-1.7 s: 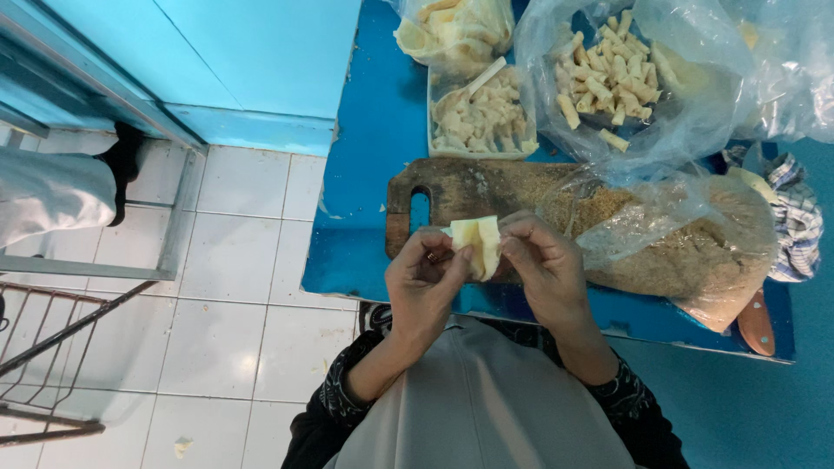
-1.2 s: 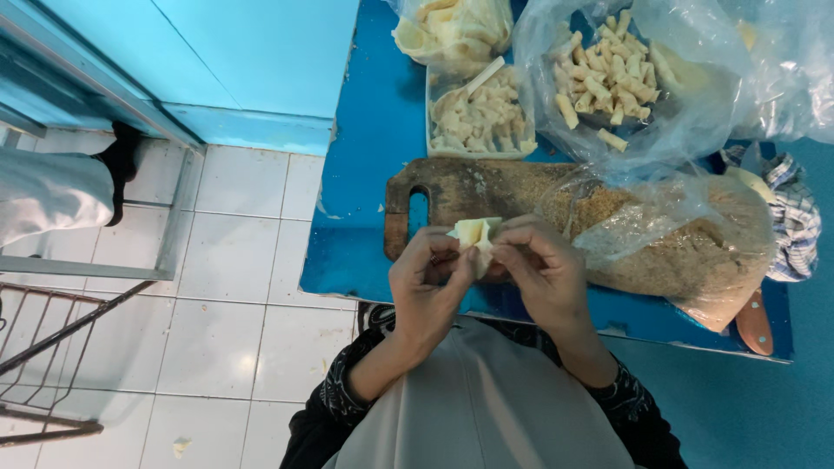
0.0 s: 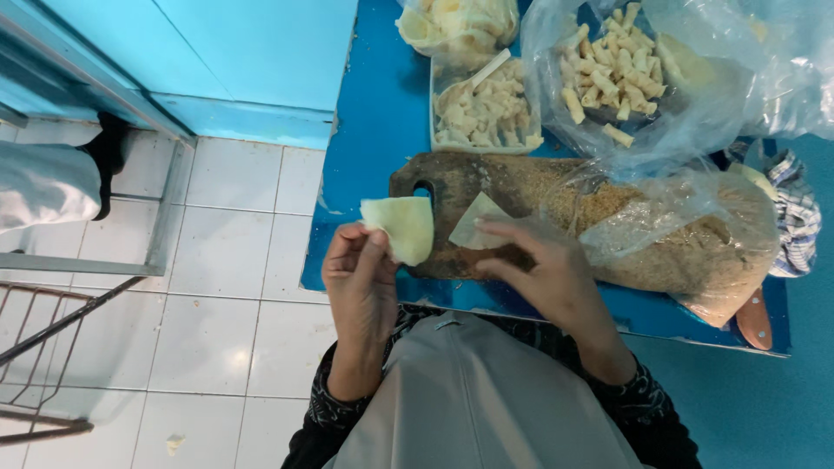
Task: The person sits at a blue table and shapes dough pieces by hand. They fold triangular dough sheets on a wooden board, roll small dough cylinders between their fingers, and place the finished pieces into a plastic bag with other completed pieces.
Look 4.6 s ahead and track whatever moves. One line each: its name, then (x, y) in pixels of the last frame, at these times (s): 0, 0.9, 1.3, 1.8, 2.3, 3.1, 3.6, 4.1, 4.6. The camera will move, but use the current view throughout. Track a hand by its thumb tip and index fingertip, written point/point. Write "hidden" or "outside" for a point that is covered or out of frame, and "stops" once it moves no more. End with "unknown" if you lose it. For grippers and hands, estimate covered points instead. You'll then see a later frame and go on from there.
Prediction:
stack of yellow triangular dough sheets: (401, 227) (352, 240) stops
left hand: (376, 234)/(369, 228) (339, 243)/(341, 228) (359, 236)/(360, 216) (506, 276)/(501, 250) (508, 277)/(505, 252) (504, 283)/(497, 259) (485, 270)/(474, 256) (447, 259)/(438, 247) (447, 254)/(443, 248)
right hand: (483, 263)/(487, 221) (490, 252)/(489, 240) (486, 271)/(484, 225) (562, 139)/(547, 134) (530, 145)/(544, 133) (521, 228)/(482, 198) (603, 185)/(582, 158) (602, 217)/(585, 168) (581, 218)/(591, 188)

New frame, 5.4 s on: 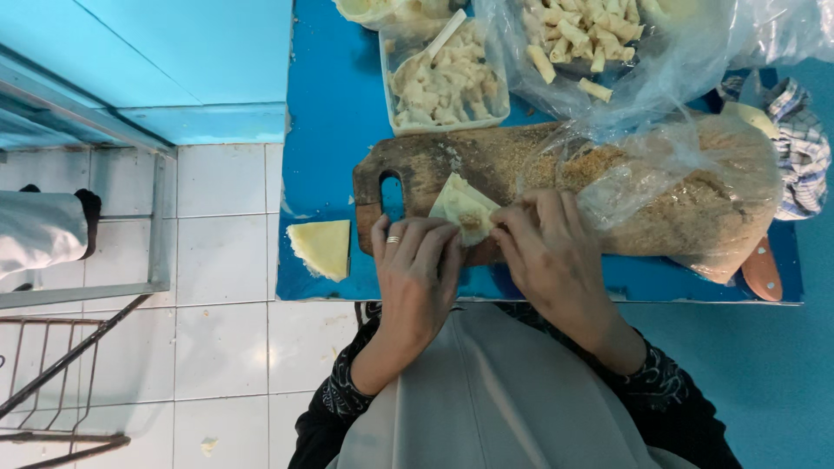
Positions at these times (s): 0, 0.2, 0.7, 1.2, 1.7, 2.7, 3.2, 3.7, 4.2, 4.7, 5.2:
thin pale dough wrapper: (464, 210) (463, 208) (467, 207) (461, 198) (460, 196) (458, 189) (457, 190) (456, 187) (490, 174) (461, 219) (462, 215)
left hand: (455, 239)/(451, 230) (455, 235)/(454, 219) (458, 252)/(454, 231) (450, 213)/(443, 202) (450, 216)/(446, 206) (451, 209)/(442, 194) (449, 214)/(446, 171) (449, 217)/(427, 189) (463, 221)/(437, 185) (466, 228)/(450, 213) (458, 220)/(445, 213)
right hand: (495, 232)/(499, 214) (491, 231)/(495, 218) (484, 244)/(484, 220) (473, 208)/(475, 201) (477, 218)/(474, 205) (470, 210)/(476, 193) (469, 185)/(478, 169) (461, 197)/(469, 176) (503, 179)/(490, 180) (478, 233)/(462, 222) (472, 225)/(458, 209)

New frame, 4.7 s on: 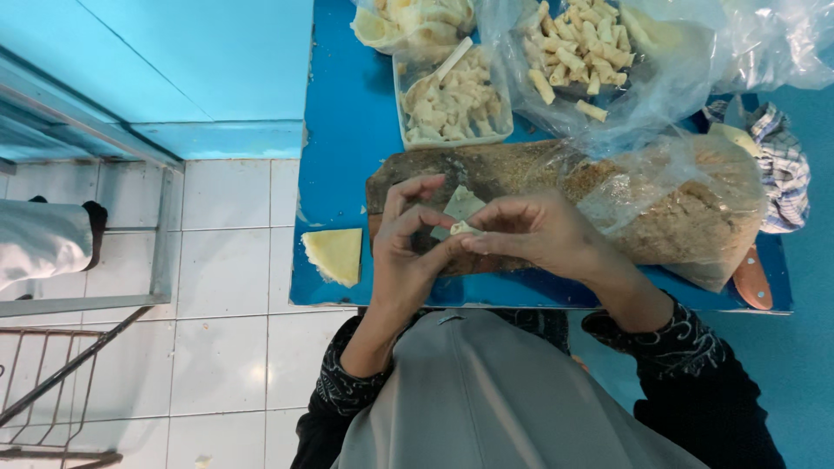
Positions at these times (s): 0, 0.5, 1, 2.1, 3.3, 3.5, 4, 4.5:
thin pale dough wrapper: (465, 231) (466, 226) (636, 26) hidden hidden hidden hidden hidden
left hand: (470, 239)/(456, 224) (463, 231)/(451, 224) (441, 239)/(422, 219) (447, 241)/(445, 234) (447, 243)/(441, 237) (461, 246)/(453, 233) (453, 242)/(460, 216) (452, 235)/(452, 217)
right hand: (482, 244)/(466, 233) (476, 236)/(463, 221) (635, 75)/(637, 46) (470, 250)/(456, 218) (492, 231)/(501, 222) (496, 231)/(501, 214) stops

